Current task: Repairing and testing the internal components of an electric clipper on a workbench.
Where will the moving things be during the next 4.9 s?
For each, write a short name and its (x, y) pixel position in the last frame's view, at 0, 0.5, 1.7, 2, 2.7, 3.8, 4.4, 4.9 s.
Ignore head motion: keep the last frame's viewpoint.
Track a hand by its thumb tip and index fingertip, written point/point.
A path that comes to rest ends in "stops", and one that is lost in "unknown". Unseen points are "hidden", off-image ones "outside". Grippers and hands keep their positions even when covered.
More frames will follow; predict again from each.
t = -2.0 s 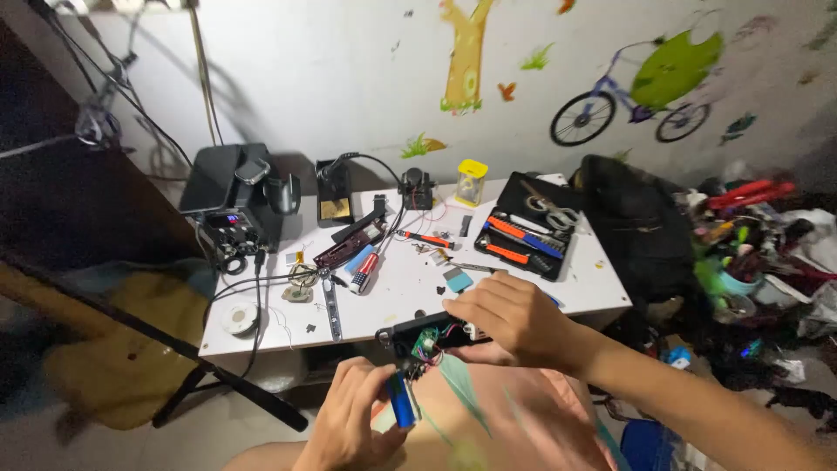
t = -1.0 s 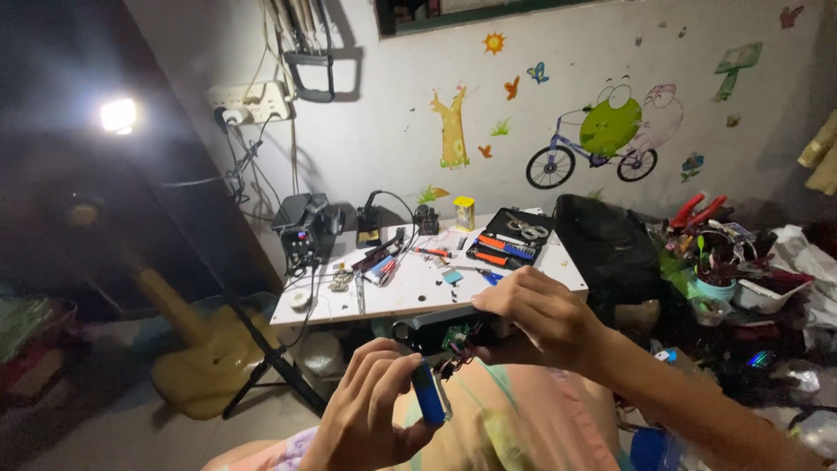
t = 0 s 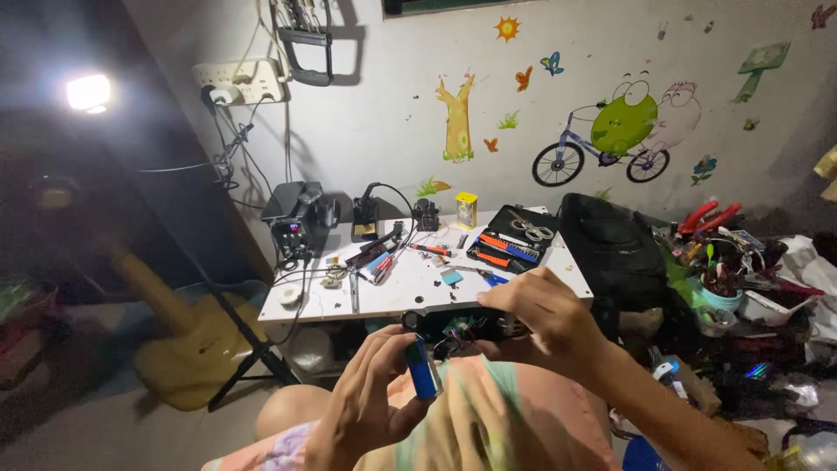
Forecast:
black electric clipper body with exposed circuit board: (468, 326) (425, 285) (405, 280) stops
dark blue cylindrical battery: (420, 369) (394, 303) (395, 326) (397, 345) hidden (392, 333) (388, 337) (385, 318)
left hand: (430, 392)/(407, 339) (399, 318)/(389, 286) (392, 322)/(393, 318) (397, 341)/(400, 338) (398, 358)/(405, 353) (383, 334)/(395, 333) (382, 336)/(392, 337) (381, 310)/(390, 320)
right hand: (474, 343)/(483, 304) (424, 295)/(434, 272) (401, 286)/(404, 282) (403, 284)/(407, 284) (403, 275)/(405, 284) (405, 284)/(406, 285) (405, 281)/(406, 284) (411, 277)/(408, 283)

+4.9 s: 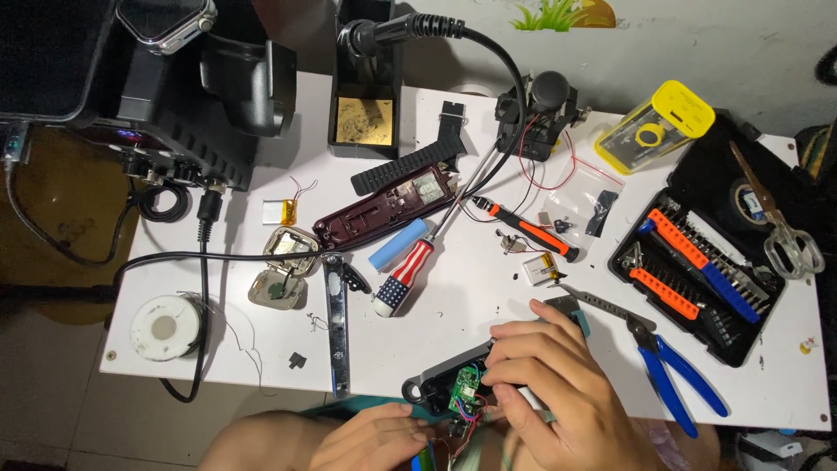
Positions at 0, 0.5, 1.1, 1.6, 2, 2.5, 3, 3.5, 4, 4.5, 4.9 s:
black electric clipper body with exposed circuit board: (480, 370) (478, 369) (477, 358) (485, 362) (484, 356) (491, 350) stops
dark blue cylindrical battery: (421, 461) (420, 460) (412, 460) (408, 443) (408, 439) (421, 456) (430, 461) (430, 469) (430, 470) outside outside
left hand: (415, 447)/(428, 443) outside/(426, 430) outside/(414, 411) outside/(427, 406) outside/(416, 392) outside/(409, 409) outside/(414, 418) outside/(419, 429) outside/(419, 431) outside/(418, 428) outside/(419, 430)
right hand: (502, 379)/(490, 383) (516, 377)/(490, 375) (480, 412)/(467, 389) (485, 408)/(472, 387) (486, 430)/(472, 403) (452, 446)/(436, 413) (453, 443)/(439, 425) (451, 428)/(440, 427) (454, 433)/(442, 428) (452, 428)/(440, 429) (448, 429)/(436, 428)

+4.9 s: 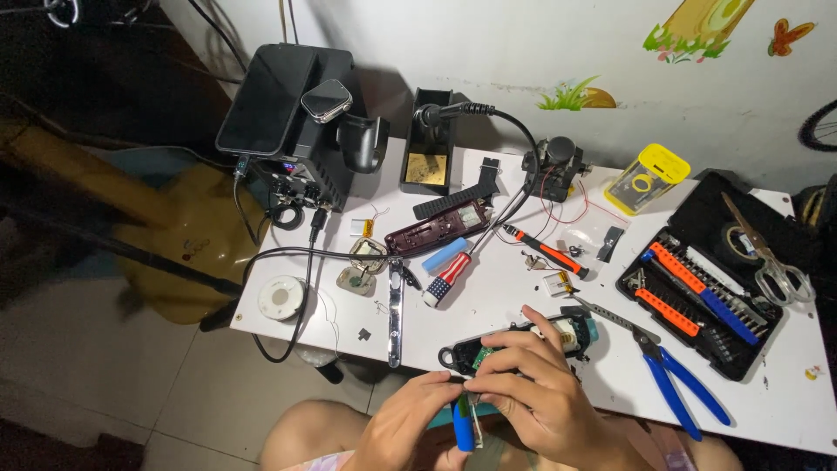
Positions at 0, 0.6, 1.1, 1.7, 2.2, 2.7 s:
left hand: (465, 445)/(456, 388) (467, 430)/(457, 390) (468, 439)/(450, 386) (475, 428)/(464, 389) (478, 435)/(456, 384) (467, 430)/(464, 393)
right hand: (478, 389)/(469, 386) (604, 354)/(588, 345) (608, 370)/(593, 367) (590, 365)/(572, 357) (512, 366)/(507, 342) (505, 367)/(480, 348)

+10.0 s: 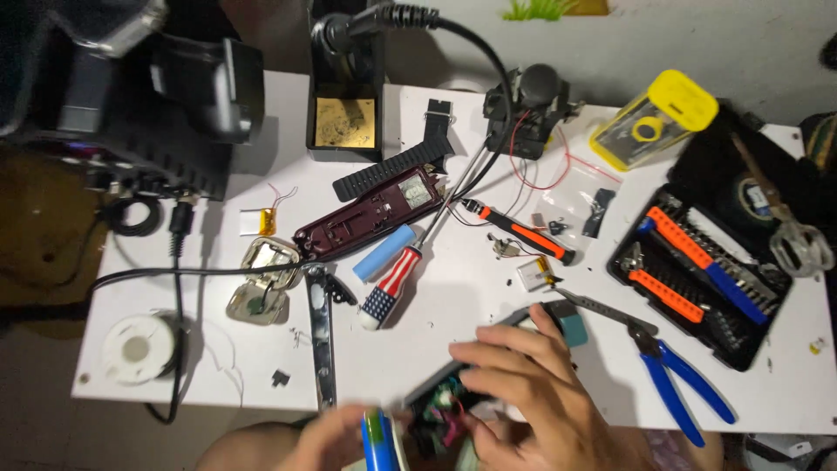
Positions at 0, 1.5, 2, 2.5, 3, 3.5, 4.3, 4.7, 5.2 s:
black electric clipper body with exposed circuit board: (471, 373) (476, 389) (472, 387) (477, 387) (477, 401) (479, 397) (482, 398) stops
dark blue cylindrical battery: (378, 441) (388, 458) (389, 455) (389, 452) (379, 460) (377, 460) (378, 457) (378, 456) outside
left hand: (349, 456)/(382, 403) outside/(395, 433) unknown
right hand: (477, 405)/(469, 384) (469, 408)/(478, 360) (468, 413)/(469, 365) (475, 404)/(478, 356) (463, 410)/(482, 374) (468, 405)/(497, 366) (470, 396)/(489, 367) (465, 405)/(492, 352) (468, 418)/(498, 352)

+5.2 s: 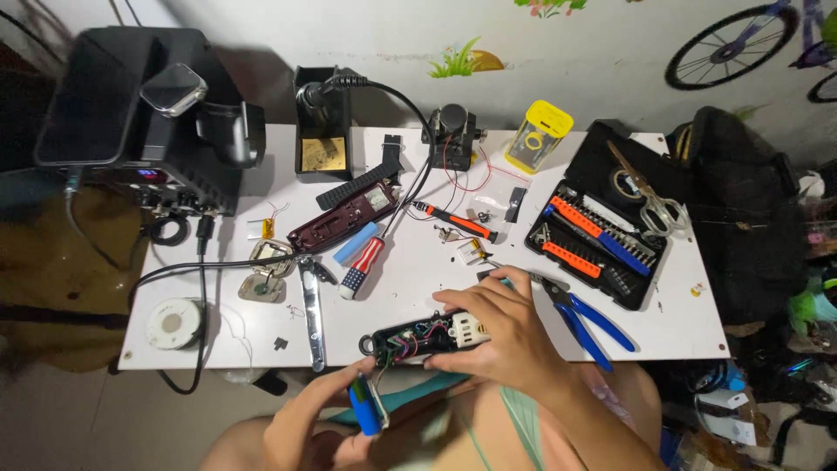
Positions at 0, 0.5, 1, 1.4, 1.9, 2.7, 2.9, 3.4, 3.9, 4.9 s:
dark blue cylindrical battery: (364, 406) (341, 404) (323, 409) (309, 405) (319, 388) (353, 320) (365, 316) (364, 324) (361, 327) hidden
American flag pattern screwdriver: (365, 260) (365, 260) (365, 260) (365, 260) (365, 260) (365, 260) (365, 260) (357, 278) (428, 207) (564, 269)
left hand: (379, 420)/(360, 369) (357, 441)/(328, 373) (338, 445)/(304, 382) (336, 439)/(292, 381) (345, 413)/(301, 363) (349, 348)/(349, 289) (338, 353)/(355, 294) (346, 352)/(353, 317) (353, 355)/(352, 318) (428, 353)/(392, 306)
right hand: (425, 361)/(439, 301) (443, 364)/(438, 300) (435, 357)/(442, 301) (440, 370)/(448, 298) (449, 376)/(446, 309) (439, 365)/(449, 290) (451, 340)/(461, 286) (372, 259)/(343, 271) (428, 225)/(445, 165) (554, 286)/(605, 224)

